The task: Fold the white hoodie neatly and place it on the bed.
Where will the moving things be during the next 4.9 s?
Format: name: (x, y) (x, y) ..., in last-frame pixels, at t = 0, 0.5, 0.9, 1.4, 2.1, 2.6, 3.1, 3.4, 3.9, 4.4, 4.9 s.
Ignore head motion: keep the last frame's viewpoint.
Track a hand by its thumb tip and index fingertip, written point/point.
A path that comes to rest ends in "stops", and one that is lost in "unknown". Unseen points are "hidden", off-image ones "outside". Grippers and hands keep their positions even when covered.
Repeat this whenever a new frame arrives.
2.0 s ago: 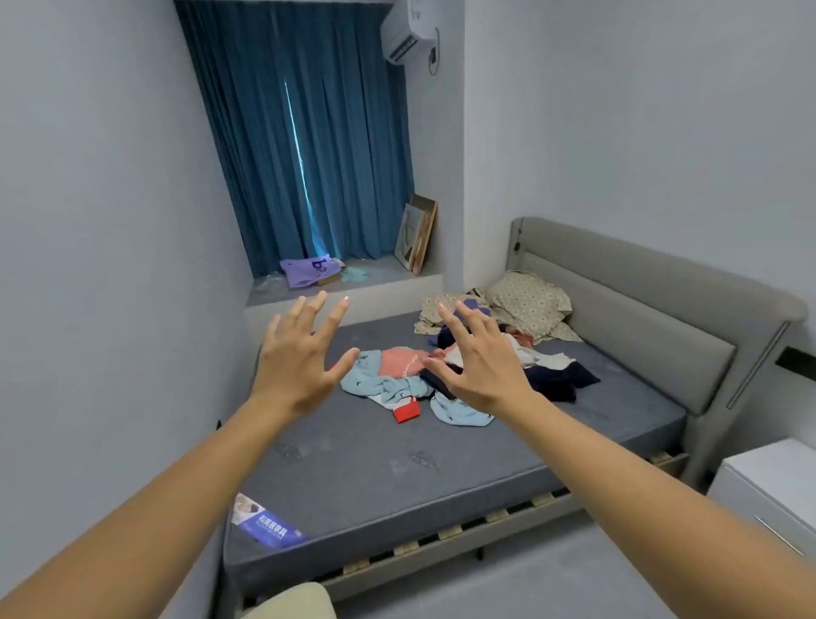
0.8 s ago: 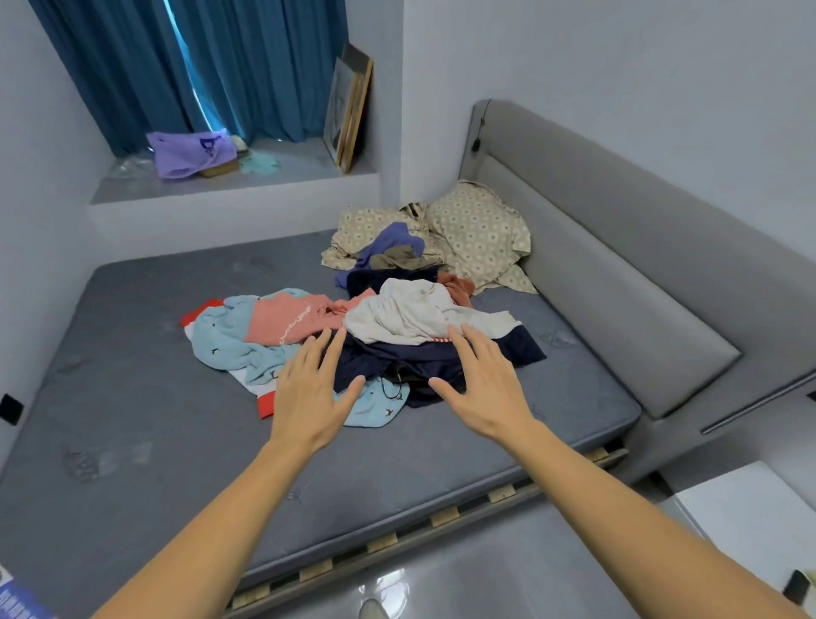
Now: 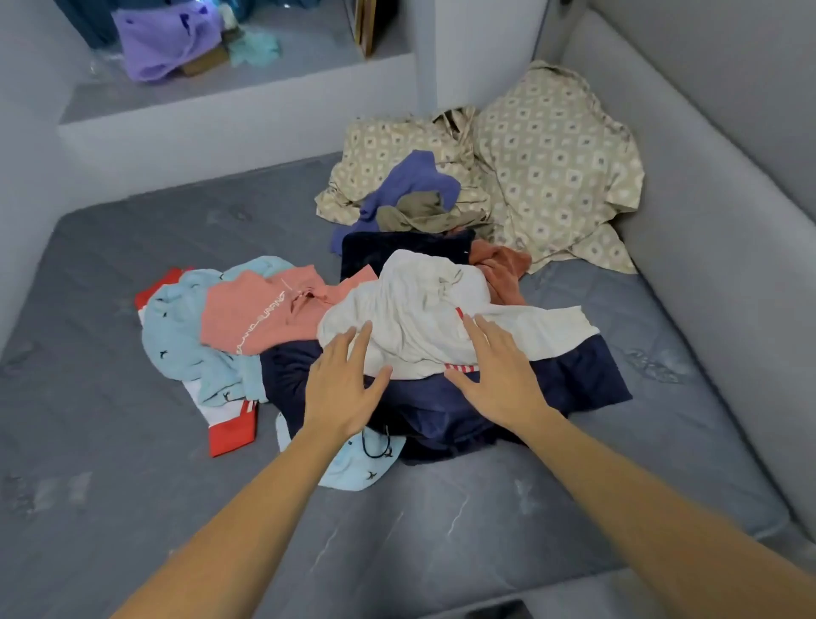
white hoodie with red stripes: (427, 319) (428, 327) (416, 329) (374, 319) (284, 275) outside outside outside outside outside outside
left hand: (386, 364)/(364, 324) (361, 327)/(334, 312) (348, 326)/(343, 328) (309, 279)/(308, 275) outside/(7, 47) unknown
right hand: (447, 368)/(469, 315) (397, 327)/(405, 289) (352, 331)/(341, 292) (308, 285)/(323, 278) (145, 1)/(216, 15) outside outside outside outside outside outside

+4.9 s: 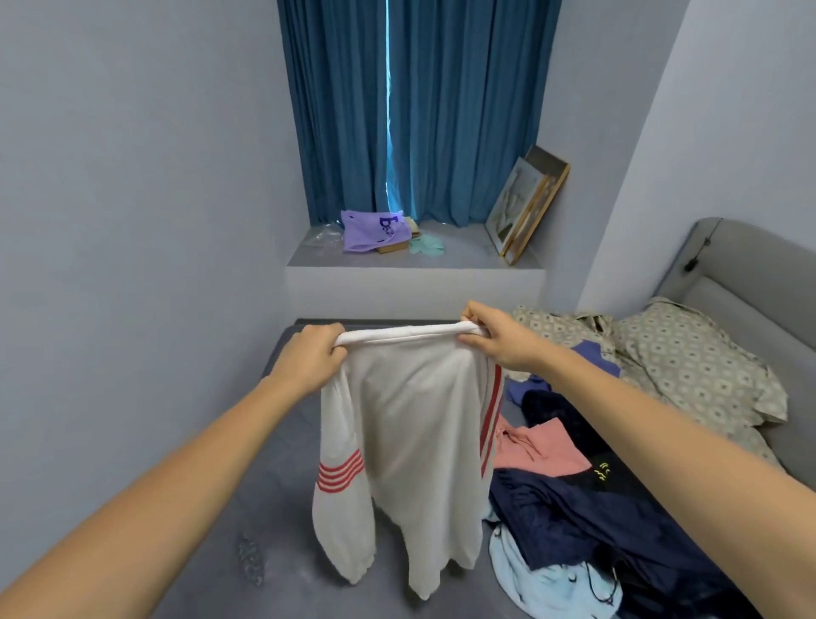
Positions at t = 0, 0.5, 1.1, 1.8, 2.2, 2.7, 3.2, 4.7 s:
white hoodie with red stripes: (408, 447) (413, 425) (441, 463) (434, 327) (412, 343) (405, 499) (397, 542) (381, 574)
left hand: (333, 350)/(335, 352) (336, 290)/(342, 301) (359, 326)/(355, 331) (359, 230)/(363, 232) (331, 327)/(341, 324) (333, 595)/(341, 590) outside outside
right hand: (460, 337)/(469, 335) (492, 300)/(510, 321) (513, 307)/(533, 330) (495, 213)/(505, 232) (460, 310)/(467, 323) (443, 587)/(441, 587) outside outside

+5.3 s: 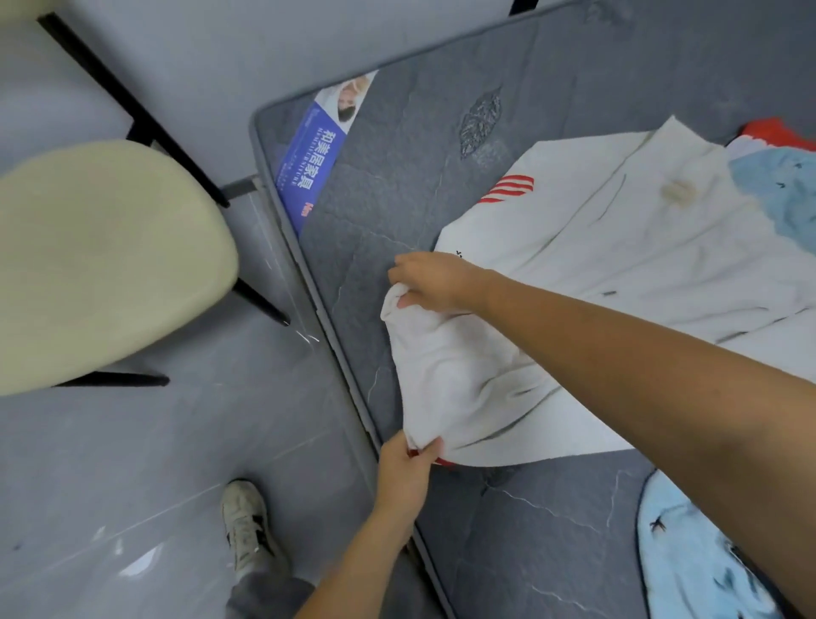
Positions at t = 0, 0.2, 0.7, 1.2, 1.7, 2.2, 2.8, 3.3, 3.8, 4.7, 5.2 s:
white hoodie with red stripes: (599, 281) (604, 289) outside hidden hidden (814, 306) (600, 316) (626, 317) (647, 325) (681, 337) (698, 353)
left hand: (439, 440)/(439, 423) (407, 397)/(409, 382) outside unknown
right hand: (400, 301)/(407, 290) (429, 230)/(442, 226) unknown

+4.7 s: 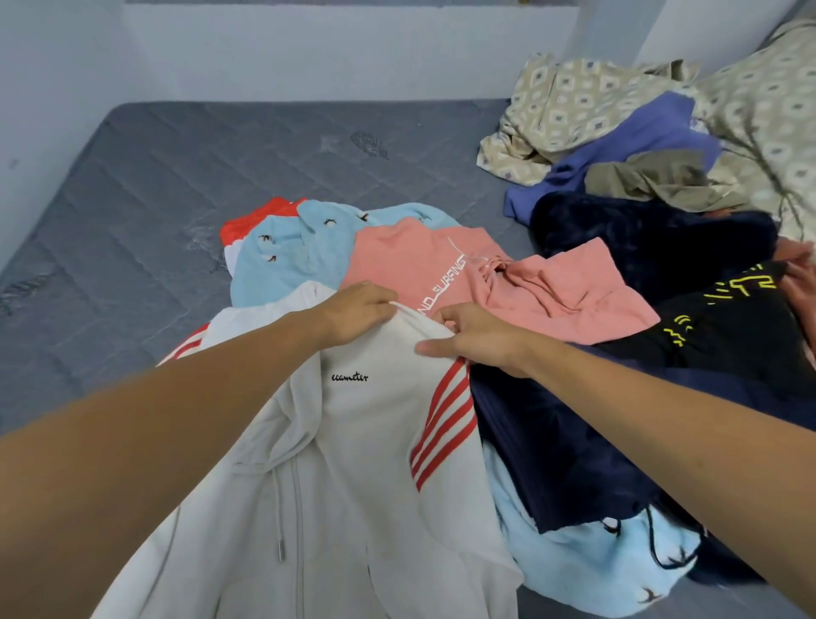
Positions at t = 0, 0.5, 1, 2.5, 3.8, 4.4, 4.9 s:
white hoodie with red stripes: (325, 472) (338, 482) (350, 484) (488, 505) (305, 538) (273, 514) (256, 507)
left hand: (393, 309)/(385, 324) (421, 311)/(413, 324) (500, 368)/(481, 361) (749, 436)/(696, 430) (334, 376)/(322, 348) (129, 491)/(113, 493) (102, 494)/(111, 505)
right hand: (417, 348)/(424, 343) (451, 373)/(448, 366) (513, 360)/(512, 363) (791, 446)/outside (375, 379)/(373, 348) (118, 471)/(109, 430) (126, 462)/(139, 442)

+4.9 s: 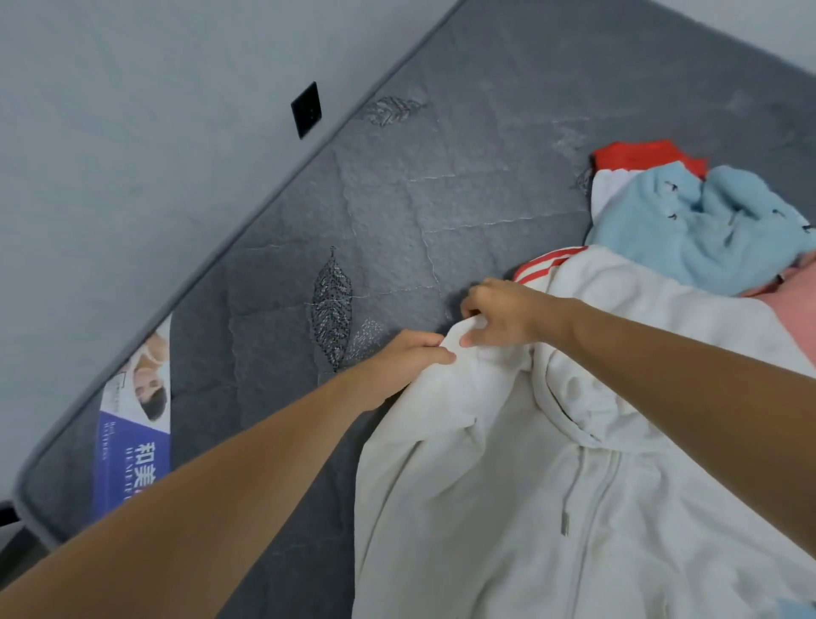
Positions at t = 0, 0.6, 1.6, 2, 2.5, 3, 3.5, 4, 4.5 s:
white hoodie with red stripes: (580, 472) (588, 485) (599, 496) (584, 499) (514, 493) (471, 463) (497, 466) (508, 442) (441, 377)
left hand: (453, 362)/(442, 372) (477, 367)/(460, 378) (437, 352)/(421, 352) (363, 365)/(359, 363) (250, 376)/(247, 361) (147, 346)/(146, 349) (135, 340)/(109, 368) (120, 365)/(100, 373) (64, 387)/(57, 401)
right hand: (463, 340)/(475, 327) (484, 352)/(483, 331) (443, 331)/(450, 326) (419, 271)/(431, 288) (286, 320)/(302, 330) (275, 273)/(284, 290) (264, 326)/(277, 305) (195, 385)/(190, 348) (93, 400)/(103, 372)

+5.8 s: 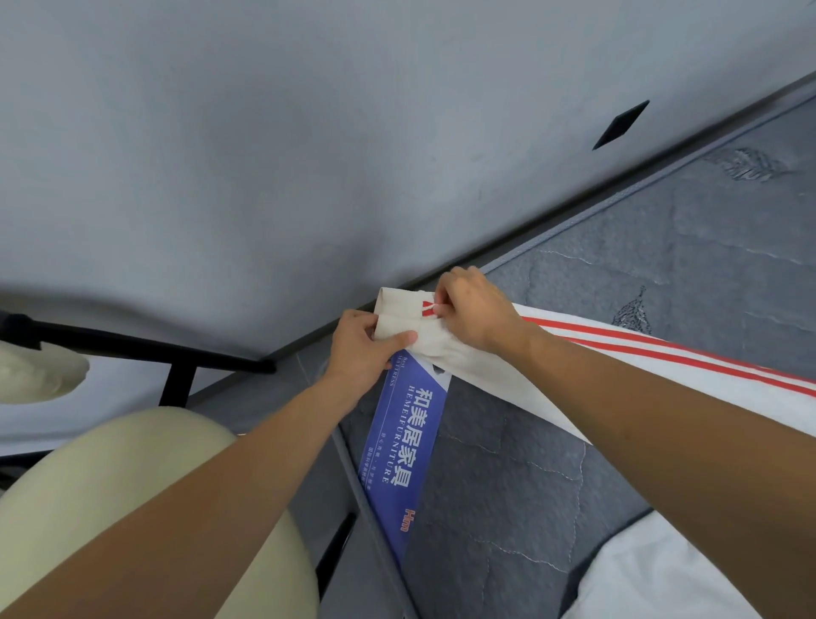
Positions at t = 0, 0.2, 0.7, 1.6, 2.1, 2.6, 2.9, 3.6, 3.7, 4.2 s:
white hoodie with red stripes: (714, 549) (702, 540) (682, 535) outside outside outside outside outside outside outside
left hand: (413, 332)/(392, 326) (410, 313)/(397, 319) (406, 305)/(388, 309) (561, 331)/(571, 299) outside outside outside outside outside outside
right hand: (438, 303)/(442, 303) (449, 272)/(452, 272) (451, 278)/(452, 274) (613, 342)/(587, 340) outside outside outside outside outside outside

